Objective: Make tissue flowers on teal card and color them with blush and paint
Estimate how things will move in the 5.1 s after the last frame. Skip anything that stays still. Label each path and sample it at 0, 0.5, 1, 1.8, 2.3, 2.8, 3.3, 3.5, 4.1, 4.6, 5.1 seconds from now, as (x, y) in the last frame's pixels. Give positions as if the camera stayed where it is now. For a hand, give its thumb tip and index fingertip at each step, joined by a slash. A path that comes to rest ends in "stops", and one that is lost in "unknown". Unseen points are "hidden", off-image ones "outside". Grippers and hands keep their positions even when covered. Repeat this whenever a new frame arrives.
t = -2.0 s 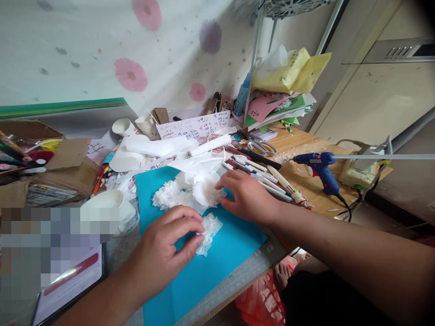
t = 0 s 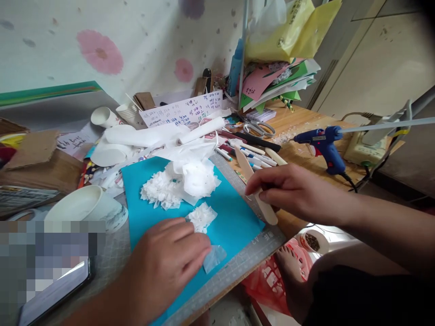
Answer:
pointed wooden craft stick: (257, 190) (267, 265) (235, 261) (239, 257) (258, 258) (253, 263) (247, 264) (254, 260) (207, 178) (213, 150) (213, 158)
small white tissue square: (214, 258) (211, 239) (207, 233) (203, 234) (207, 232) hidden hidden hidden hidden hidden hidden
left hand: (204, 243)/(205, 255) (197, 233)/(199, 244) (196, 232)/(198, 243) (194, 234)/(198, 239) (196, 239)/(203, 245) (194, 239)/(209, 238) (190, 241)/(203, 247) (191, 239)/(203, 248) (178, 214)/(183, 221) (170, 208)/(172, 192) (166, 197)/(165, 195)
right hand: (261, 194)/(245, 198) (272, 325)/(258, 306) (228, 306)/(248, 299) (231, 294)/(256, 294) (245, 269)/(267, 291) (245, 290)/(264, 303) (236, 295)/(258, 298) (243, 291)/(261, 299) (202, 196)/(199, 193) (194, 170)/(204, 155) (192, 176)/(206, 162)

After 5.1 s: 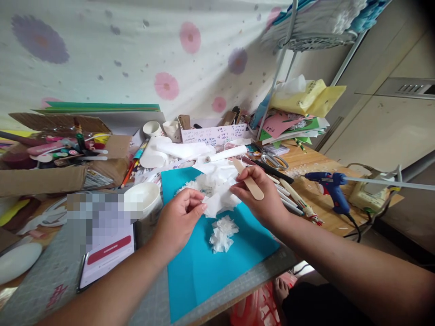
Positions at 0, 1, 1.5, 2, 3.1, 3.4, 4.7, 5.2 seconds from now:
pointed wooden craft stick: (247, 179) (239, 187) (240, 188) (256, 198) (287, 255) (280, 257) (292, 250) (287, 227)
small white tissue square: (217, 204) (217, 209) (221, 205) (230, 219) (230, 242) stops
left hand: (207, 201)/(204, 201) (211, 207)/(211, 204) (212, 212)/(220, 202) (224, 222)/(221, 208) (226, 236)/(224, 244) (225, 237)/(224, 244) (230, 254)/(234, 251) (229, 248)/(236, 238)
right hand: (231, 190)/(242, 181) (226, 201)/(235, 189) (230, 197)/(235, 191) (241, 212)/(249, 197) (282, 261)/(266, 260) (276, 265)/(258, 261) (286, 253)/(272, 257) (278, 227)/(267, 233)

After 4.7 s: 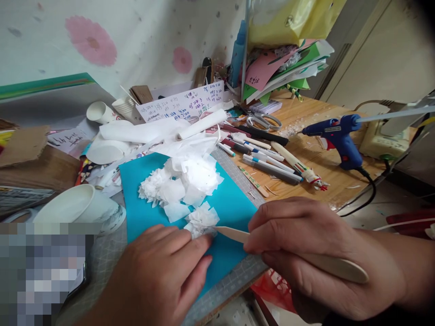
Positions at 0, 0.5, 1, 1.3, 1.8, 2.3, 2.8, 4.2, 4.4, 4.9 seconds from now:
pointed wooden craft stick: (282, 251) (273, 214) (276, 255) (269, 235) (274, 241) (293, 192) (208, 187) (238, 220) (234, 218) (269, 178)
left hand: (205, 257)/(212, 249) (202, 250)/(212, 234) (197, 240)/(205, 223) (195, 238)/(206, 222) (194, 240)/(207, 227) (196, 243)/(207, 228) (197, 241)/(207, 226) (200, 241)/(207, 227) (200, 241)/(210, 225) (182, 221)/(197, 220)
right hand: (273, 256)/(250, 270) (261, 215)/(245, 226) (266, 256)/(248, 278) (259, 232)/(241, 251) (260, 244)/(238, 260) (246, 185)/(264, 210) (209, 196)/(219, 200) (199, 225)/(212, 234) (194, 220)/(212, 232) (243, 163)/(245, 192)

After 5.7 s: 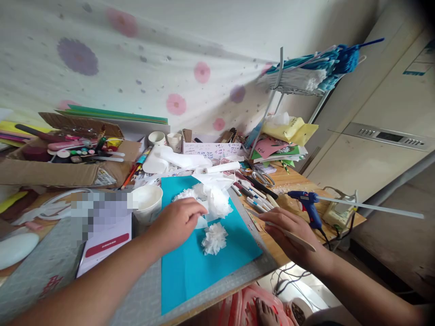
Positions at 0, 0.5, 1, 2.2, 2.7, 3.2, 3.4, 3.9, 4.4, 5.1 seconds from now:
pointed wooden craft stick: (284, 231) (267, 224) (228, 208) (260, 231) (237, 269) (275, 235) (264, 262) (251, 277) (244, 276) (265, 263)
small white tissue square: (201, 222) (199, 221) (201, 223) (242, 244) (221, 258) (223, 255) (223, 255) (225, 248) (220, 243) hidden
left hand: (198, 213)/(208, 217) (198, 220)/(206, 210) (196, 216)/(200, 221) (209, 241)/(213, 253) (207, 242)/(210, 253) (215, 247)/(213, 254) (215, 245)/(211, 253) (212, 247)/(212, 253) (209, 248)/(212, 255) (208, 234)/(218, 242)
right hand: (267, 226)/(258, 221) (253, 220)/(244, 221) (220, 212)/(215, 220) (250, 247)/(250, 253) (235, 263)/(235, 268) (256, 241)/(248, 250) (271, 275)/(256, 266) (244, 272)/(234, 270) (237, 270)/(227, 268) (252, 263)/(240, 256)

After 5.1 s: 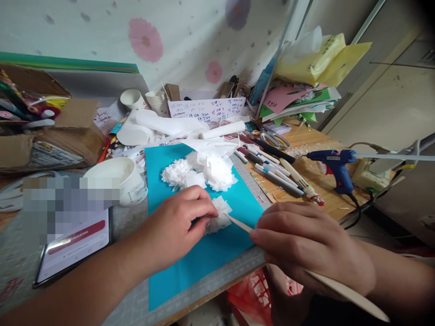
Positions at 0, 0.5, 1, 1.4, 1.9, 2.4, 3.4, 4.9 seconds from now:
pointed wooden craft stick: (292, 260) (300, 231) (260, 173) (249, 182) (264, 164) (239, 181) (248, 169) (260, 204)
left hand: (204, 213)/(219, 221) (195, 206)/(210, 215) (207, 209)/(213, 212) (208, 215)/(214, 215) (202, 209)/(209, 208) (200, 212)/(211, 210) (202, 212)/(212, 204) (202, 211)/(215, 211)
right hand: (269, 259)/(250, 248) (272, 231)/(251, 225) (248, 171)/(249, 185) (234, 181)/(238, 196) (248, 162)/(248, 177) (222, 184)/(225, 198) (236, 165)/(236, 177) (247, 203)/(238, 207)

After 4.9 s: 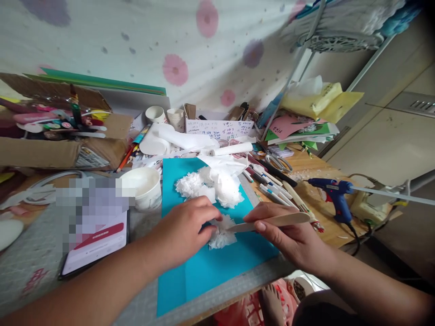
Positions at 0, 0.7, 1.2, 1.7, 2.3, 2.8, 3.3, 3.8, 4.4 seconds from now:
pointed wooden craft stick: (268, 223) (322, 228) (293, 206) (278, 202) (246, 192) (247, 183) (254, 180) (233, 205) (236, 210)
small white tissue square: (206, 194) (206, 196) (204, 209) (197, 206) (198, 211) (199, 213) (208, 218) (208, 218) hidden
thin white tissue sheet: hidden hidden hidden hidden (232, 194) (228, 193) (236, 197) (233, 216) (235, 215)
left hand: (212, 223)/(223, 225) (201, 207)/(209, 189) (194, 206)/(207, 209) (196, 190)/(199, 193) (191, 198)/(205, 198) (196, 193)/(208, 194) (207, 207)/(213, 205) (204, 210)/(211, 212) (194, 202)/(194, 210)
right hand: (257, 221)/(248, 224) (296, 224)/(295, 237) (280, 211)/(271, 216) (271, 202)/(264, 212) (245, 203)/(240, 200) (243, 192)/(241, 196) (250, 194)/(250, 197) (235, 209)/(234, 211) (242, 220)/(235, 219)

